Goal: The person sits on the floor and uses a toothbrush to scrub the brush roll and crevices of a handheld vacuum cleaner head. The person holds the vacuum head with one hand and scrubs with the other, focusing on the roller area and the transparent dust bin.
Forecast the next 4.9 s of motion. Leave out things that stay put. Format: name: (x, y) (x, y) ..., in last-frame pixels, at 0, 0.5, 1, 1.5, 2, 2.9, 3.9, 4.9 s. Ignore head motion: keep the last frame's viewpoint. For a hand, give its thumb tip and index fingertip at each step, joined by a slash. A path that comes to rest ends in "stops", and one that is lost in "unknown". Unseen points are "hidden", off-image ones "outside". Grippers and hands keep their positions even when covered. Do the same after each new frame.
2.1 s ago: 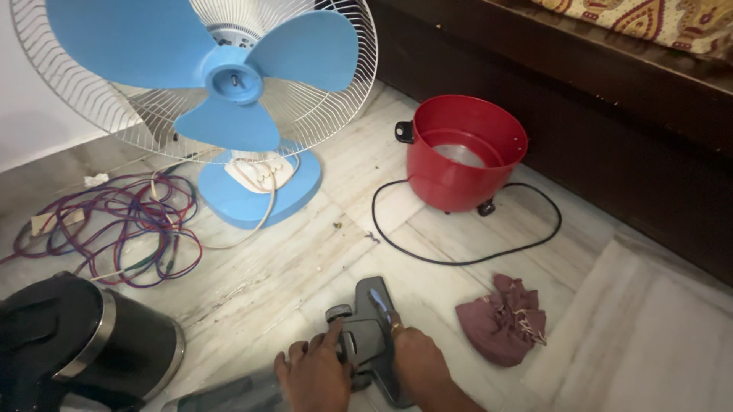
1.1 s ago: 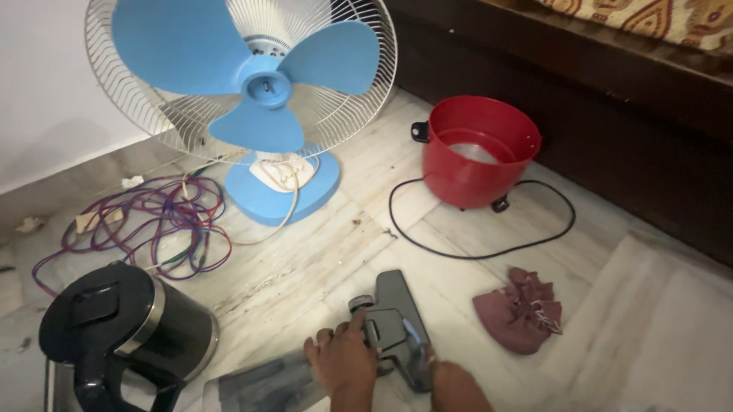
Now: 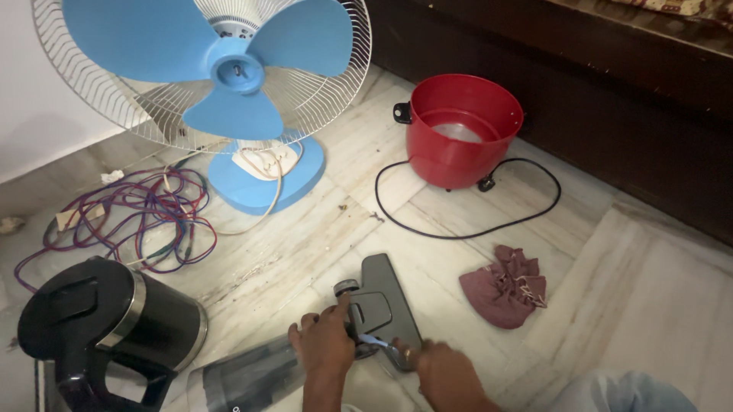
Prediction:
blue toothbrush: (387, 346) (399, 324) (372, 337) (414, 357) (413, 347) (423, 339) (418, 354) (421, 338)
left hand: (343, 339)/(345, 295) (338, 339)/(343, 297) (341, 339)/(342, 298) (372, 359)/(346, 297) (371, 362)/(350, 297) (373, 361)/(355, 296) (377, 356)/(355, 295) (375, 351)/(349, 291)
right hand: (427, 375)/(397, 340) (428, 323)/(404, 316) (387, 340)/(380, 331) (445, 382)/(438, 372) (442, 373)/(439, 365) (447, 365)/(442, 355) (441, 378)/(439, 368) (447, 372)/(438, 348)

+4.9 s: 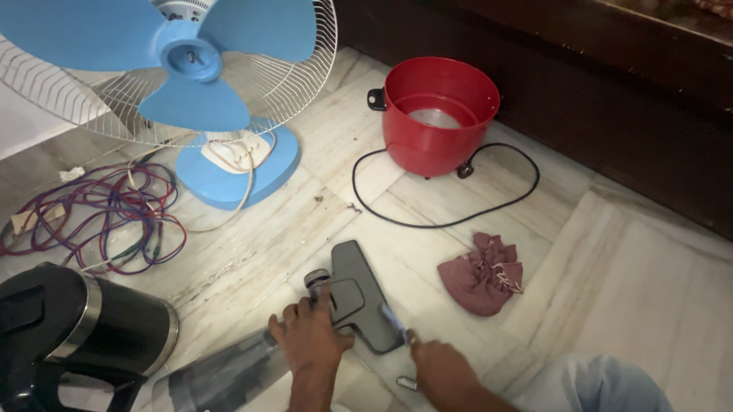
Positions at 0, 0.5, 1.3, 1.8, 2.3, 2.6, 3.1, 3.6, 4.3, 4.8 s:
blue toothbrush: (400, 327) (402, 323) (376, 346) (375, 332) (394, 335) (426, 318) (401, 317) (403, 321) (405, 330) (399, 321)
left hand: (351, 344)/(324, 284) (350, 336)/(316, 281) (344, 331)/(315, 282) (340, 331)/(324, 280) (339, 328)/(323, 280) (338, 329)/(324, 279) (359, 324)/(356, 287) (364, 332)/(359, 291) stops
right hand: (426, 361)/(418, 337) (428, 354)/(419, 330) (404, 374)/(401, 355) (409, 357)/(390, 329) (426, 333)/(411, 326) (449, 318)/(437, 310) (415, 328)/(404, 317) (417, 341)/(406, 333) (416, 344)/(409, 341) (412, 346)/(407, 346)

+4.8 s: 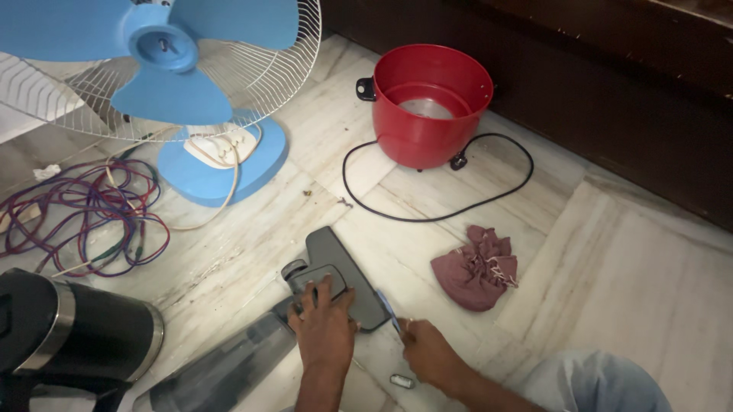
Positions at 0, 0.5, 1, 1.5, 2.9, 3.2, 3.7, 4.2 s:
blue toothbrush: (394, 319) (341, 255) (347, 246) (337, 280) (358, 300) (370, 281) (354, 291) (275, 360)
gray vacuum head with transparent dust bin: (266, 335) (264, 333) (269, 334) (265, 346) (296, 307) (330, 282) (310, 288) (277, 331)
left hand: (357, 329)/(353, 288) (342, 320)/(345, 294) (340, 313)/(346, 287) (341, 325)/(339, 297) (306, 320)/(287, 310) (361, 308)/(351, 288) (330, 318)/(291, 320) (254, 384)/(131, 345)
right hand: (408, 345)/(402, 345) (357, 274)/(353, 271) (360, 252)/(355, 249) (350, 295)/(347, 295) (377, 325)/(364, 324) (384, 311)/(364, 299) (372, 320)/(354, 311) (297, 389)/(285, 356)

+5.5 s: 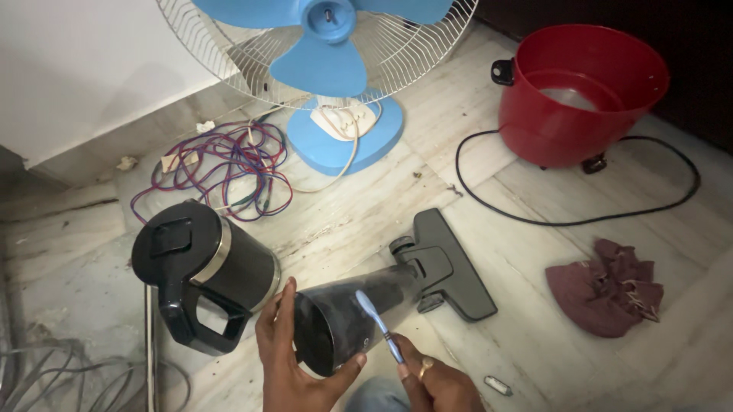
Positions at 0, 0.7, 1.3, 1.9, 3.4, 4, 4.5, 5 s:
blue toothbrush: (384, 331) (364, 351) (386, 332) (400, 318) (423, 303) (418, 303) (428, 280) (357, 326)
left hand: (359, 359)/(287, 283) (358, 355)/(286, 281) (354, 351)/(285, 283) (346, 346)/(278, 284) (338, 340)/(277, 288) (340, 340)/(275, 285) (347, 339)/(267, 285) (345, 339)/(269, 281)
right hand: (407, 370)/(400, 338) (391, 383)/(384, 350) (408, 365)/(399, 337) (422, 354)/(414, 336) (439, 339)/(438, 321) (428, 335)/(425, 316) (418, 305)/(419, 283) (383, 360)/(371, 321)

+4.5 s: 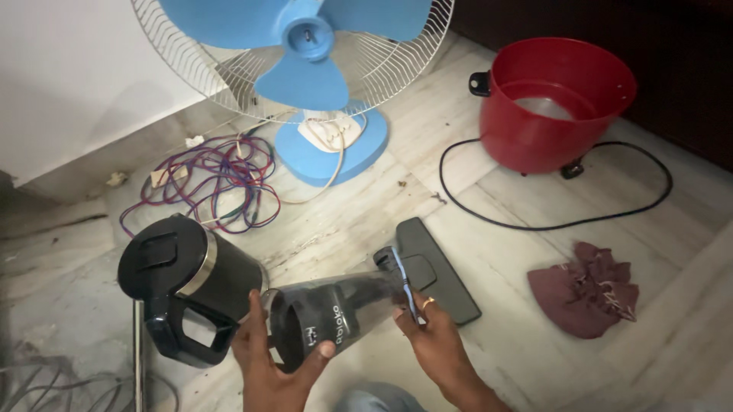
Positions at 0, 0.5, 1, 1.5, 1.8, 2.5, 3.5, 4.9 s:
blue toothbrush: (407, 287) (337, 334) (345, 332) (353, 327) (370, 324) (395, 309) (419, 293) (328, 351)
left hand: (328, 347)/(248, 297) (325, 347)/(250, 293) (334, 357)/(254, 294) (342, 361)/(258, 292) (338, 359)/(259, 291) (333, 347)/(255, 291) (320, 343)/(250, 293) (286, 335)/(246, 304)
right hand: (397, 311)/(399, 291) (362, 366)/(350, 329) (369, 364)/(360, 336) (376, 364)/(367, 335) (392, 358)/(383, 330) (409, 339)/(403, 317) (427, 322)/(422, 303) (349, 377)/(340, 345)

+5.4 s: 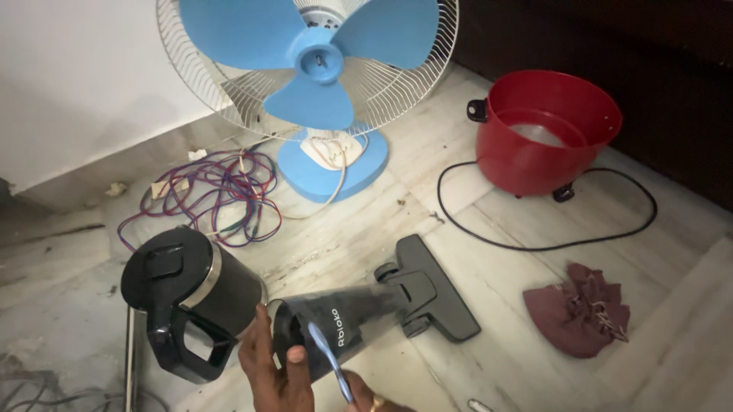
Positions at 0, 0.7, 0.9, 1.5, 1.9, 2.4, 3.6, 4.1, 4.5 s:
blue toothbrush: (333, 363) (340, 360) (344, 345) (353, 345) (370, 336) (402, 313) (337, 360) (334, 354) (328, 355)
left hand: (299, 344)/(258, 311) (306, 345)/(260, 312) (311, 339)/(259, 308) (322, 344)/(269, 304) (317, 347)/(267, 304) (316, 345)/(265, 303) (279, 347)/(260, 310) (273, 342)/(260, 311) (274, 336)/(258, 310)
right hand: (340, 396)/(331, 366) (360, 381)/(353, 353) (365, 380)/(359, 353) (375, 383)/(368, 356) (389, 374)/(385, 345) (411, 344)/(408, 324) (346, 381)/(340, 355) (350, 380)/(345, 354) (350, 378)/(346, 352)

